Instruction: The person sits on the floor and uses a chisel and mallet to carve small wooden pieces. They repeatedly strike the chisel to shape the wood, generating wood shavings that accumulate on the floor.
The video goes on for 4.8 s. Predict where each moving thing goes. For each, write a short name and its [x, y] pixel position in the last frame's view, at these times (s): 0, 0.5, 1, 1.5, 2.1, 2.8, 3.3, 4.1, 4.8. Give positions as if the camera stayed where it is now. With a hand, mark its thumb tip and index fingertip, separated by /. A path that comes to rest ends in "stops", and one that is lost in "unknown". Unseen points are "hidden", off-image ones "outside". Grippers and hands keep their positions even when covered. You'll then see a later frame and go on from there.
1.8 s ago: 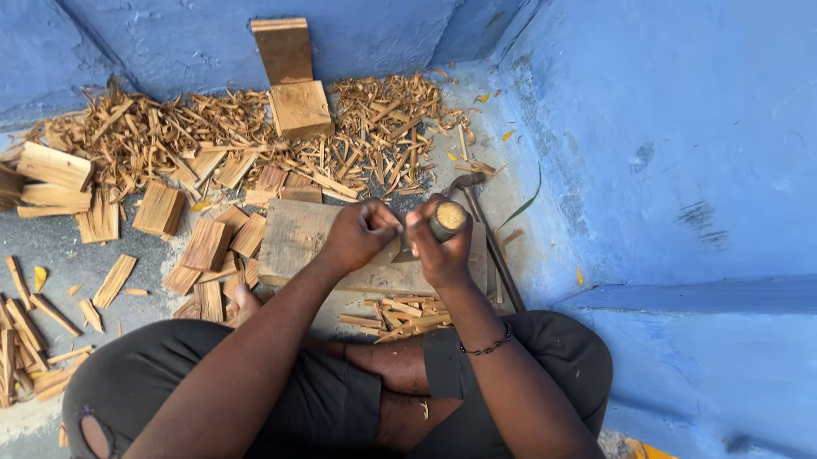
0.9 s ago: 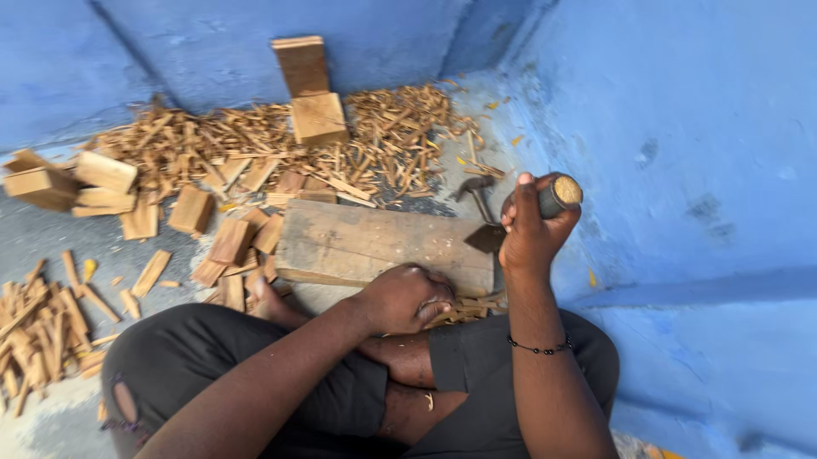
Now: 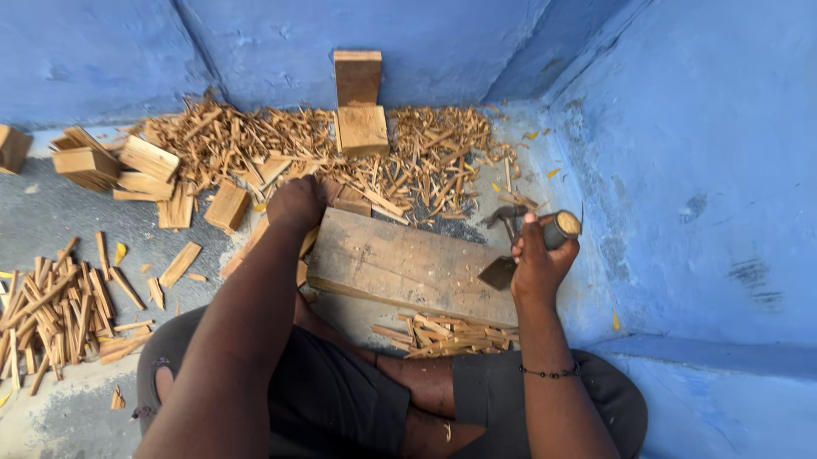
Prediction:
small flat wooden block: [328, 190] [327, 193] [333, 193] [330, 195] [347, 198] [356, 202] [339, 245] [342, 246] [350, 247]
left hand: [324, 198]/[315, 187] [325, 200]/[312, 193] [333, 205]/[324, 200] [319, 193]/[317, 188] [354, 207]/[344, 200] [336, 215]/[347, 191] [355, 246]/[339, 229] [364, 247]/[341, 210] [352, 259]/[352, 237]
right hand: [530, 215]/[539, 226] [525, 215]/[533, 226] [525, 217]/[534, 226] [524, 217]/[532, 226] [515, 217]/[523, 226] [517, 216]/[524, 225] [510, 215]/[515, 227] [507, 214]/[514, 225] [512, 211]/[520, 222]

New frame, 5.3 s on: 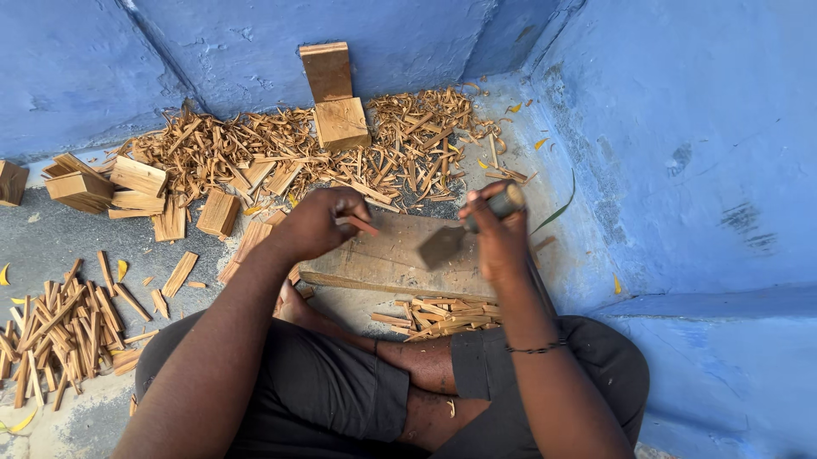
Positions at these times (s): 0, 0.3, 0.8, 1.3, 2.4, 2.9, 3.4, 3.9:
wide chisel with round wooden handle: [472, 223] [538, 209] [480, 230] [497, 224] [496, 198] [486, 210] [480, 201] [484, 211]
small flat wooden block: [359, 226] [383, 228] [398, 237] [426, 251] [431, 255] stops
left hand: [360, 232]/[365, 222] [383, 230]/[385, 211] [391, 227]/[394, 217] [422, 257]/[428, 241] [426, 264]/[432, 251] stops
right hand: [470, 196]/[482, 199] [512, 188]/[525, 196] [460, 210]/[472, 218] [498, 215]/[497, 206] [477, 200]/[481, 167] [460, 196]/[488, 182] [459, 183]/[466, 176] [454, 189]/[464, 197]

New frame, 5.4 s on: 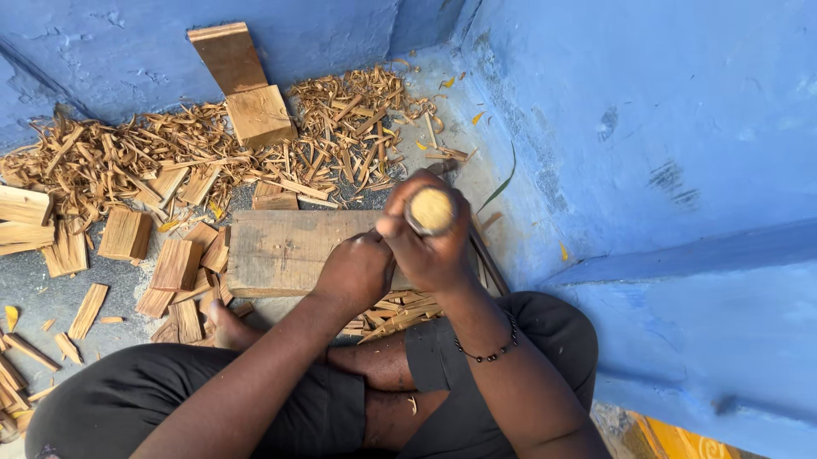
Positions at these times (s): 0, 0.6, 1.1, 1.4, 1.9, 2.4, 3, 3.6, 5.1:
wide chisel with round wooden handle: [425, 219] [458, 228] [456, 224] [442, 218] [447, 225] [447, 223] [433, 208] [432, 218] [456, 195]
left hand: [388, 256]/[386, 250] [390, 249]/[396, 241] [389, 249]/[396, 238] [385, 250]/[394, 240] [389, 250]/[396, 241] [389, 247]/[393, 241] [388, 251]/[395, 240] [389, 250]/[397, 239] [387, 245]/[386, 233]
right hand: [379, 215]/[400, 209] [428, 230]/[445, 218] [421, 208]/[441, 207] [398, 206]/[423, 205] [406, 211]/[429, 210] [407, 203]/[430, 204] [403, 189]/[423, 194] [401, 200]/[424, 201] [448, 160]/[452, 159]

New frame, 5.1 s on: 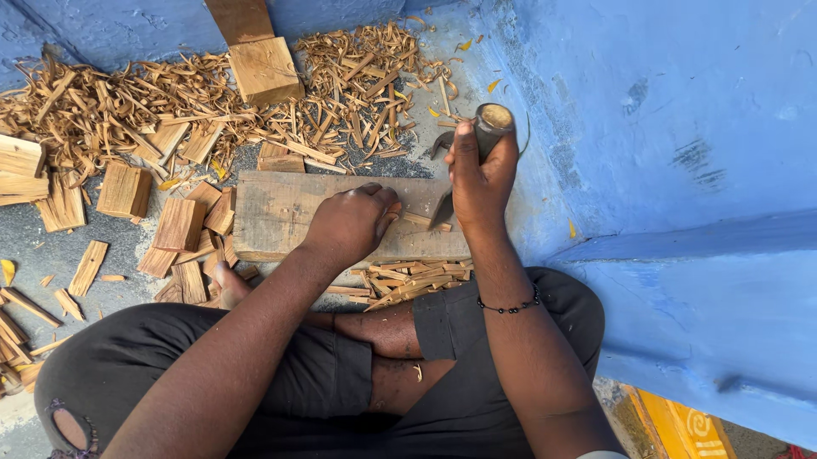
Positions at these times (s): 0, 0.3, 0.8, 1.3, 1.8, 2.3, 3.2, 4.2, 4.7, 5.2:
wide chisel with round wooden handle: [468, 166] [452, 172] [443, 181] [470, 163] [461, 165] [454, 168] [464, 161] [465, 186] [452, 174] [466, 174]
thin split wooden strip: [426, 222] [424, 235] [420, 270] [417, 274] hidden hidden hidden hidden hidden hidden
left hand: [393, 215]/[392, 203] [395, 214]/[390, 204] [395, 218]/[392, 203] [400, 221]/[400, 208] [395, 227]/[400, 210] [397, 223]/[396, 209] [397, 220]/[395, 211] [396, 218]/[404, 210] stops
right hand: [463, 128]/[466, 128] [444, 133]/[457, 118] [431, 142]/[442, 131] [449, 125]/[462, 144] [422, 139]/[436, 158] [417, 139]/[429, 160] [429, 130]/[438, 149] [425, 151]/[448, 167] [430, 142]/[452, 155] [447, 136]/[463, 157]

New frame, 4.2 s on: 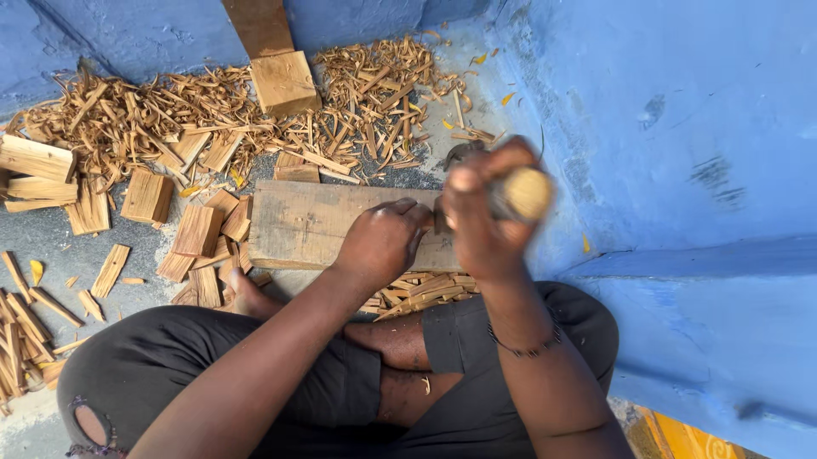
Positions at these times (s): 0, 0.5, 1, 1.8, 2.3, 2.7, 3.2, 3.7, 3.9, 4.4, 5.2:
wide chisel with round wooden handle: [492, 204] [478, 191] [493, 191] [485, 199] [494, 203] [494, 207] [485, 200] [477, 188] [491, 197] [468, 188] [471, 190]
small flat wooden block: [425, 223] [423, 227] [423, 228] [425, 228] [428, 225] [426, 223] [425, 219] [420, 222] [422, 220] [412, 222] [408, 225]
left hand: [417, 230]/[424, 221] [421, 233]/[424, 225] [412, 234]/[424, 226] [419, 233]/[423, 224] [413, 231]/[423, 225] [411, 232]/[422, 224] [418, 231]/[422, 222] [412, 230]/[419, 222] [411, 227]/[420, 217] [406, 227]/[414, 218] [397, 225]/[414, 205]
right hand: [452, 168]/[474, 184] [457, 158]/[478, 171] [474, 152]/[489, 173] [454, 163]/[471, 182] [462, 170]/[483, 184] [468, 175]/[487, 188] [455, 168]/[474, 180] [450, 159]/[467, 171] [467, 171]/[482, 182] [443, 157]/[458, 173] [456, 157]/[462, 152]

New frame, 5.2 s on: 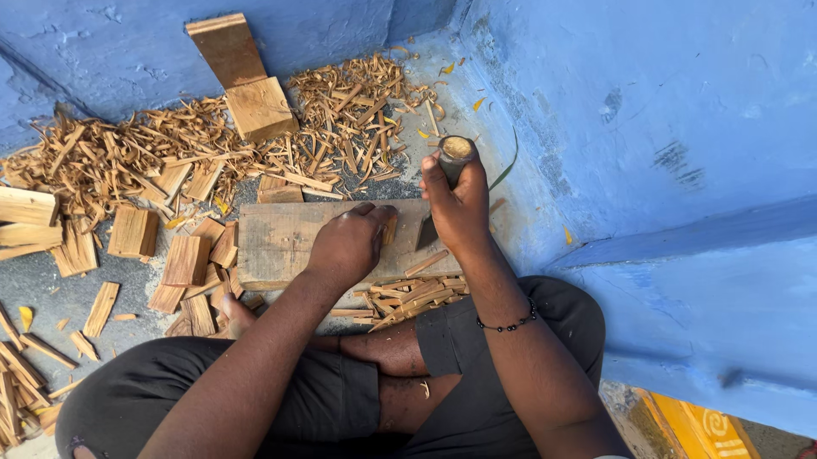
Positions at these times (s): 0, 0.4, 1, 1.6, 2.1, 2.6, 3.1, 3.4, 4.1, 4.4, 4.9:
wide chisel with round wooden handle: [442, 191] [448, 202] [439, 186] [435, 177] [437, 179] [430, 181] [436, 178] [461, 198] [453, 190] [448, 193] [433, 189]
small flat wooden block: [388, 231] [393, 226] [401, 230] [398, 230] [398, 230] [393, 230] [397, 225] stops
left hand: [377, 232]/[392, 211] [386, 230]/[393, 215] [394, 242]/[402, 227] [396, 243]/[401, 229] [398, 242]/[399, 227] [396, 236]/[397, 226] [391, 233]/[396, 224] [395, 232]/[401, 222] [395, 233]/[403, 221] [394, 236]/[401, 226] [397, 230]/[398, 222]
right hand: [424, 160]/[430, 156] [423, 167]/[433, 175] [411, 163]/[424, 177] [403, 163]/[415, 173] [407, 165]/[413, 174] [395, 166]/[408, 175] [406, 153]/[421, 163] [423, 173]/[439, 184] [433, 167]/[448, 177] [426, 161]/[440, 170] [408, 162]/[420, 176]

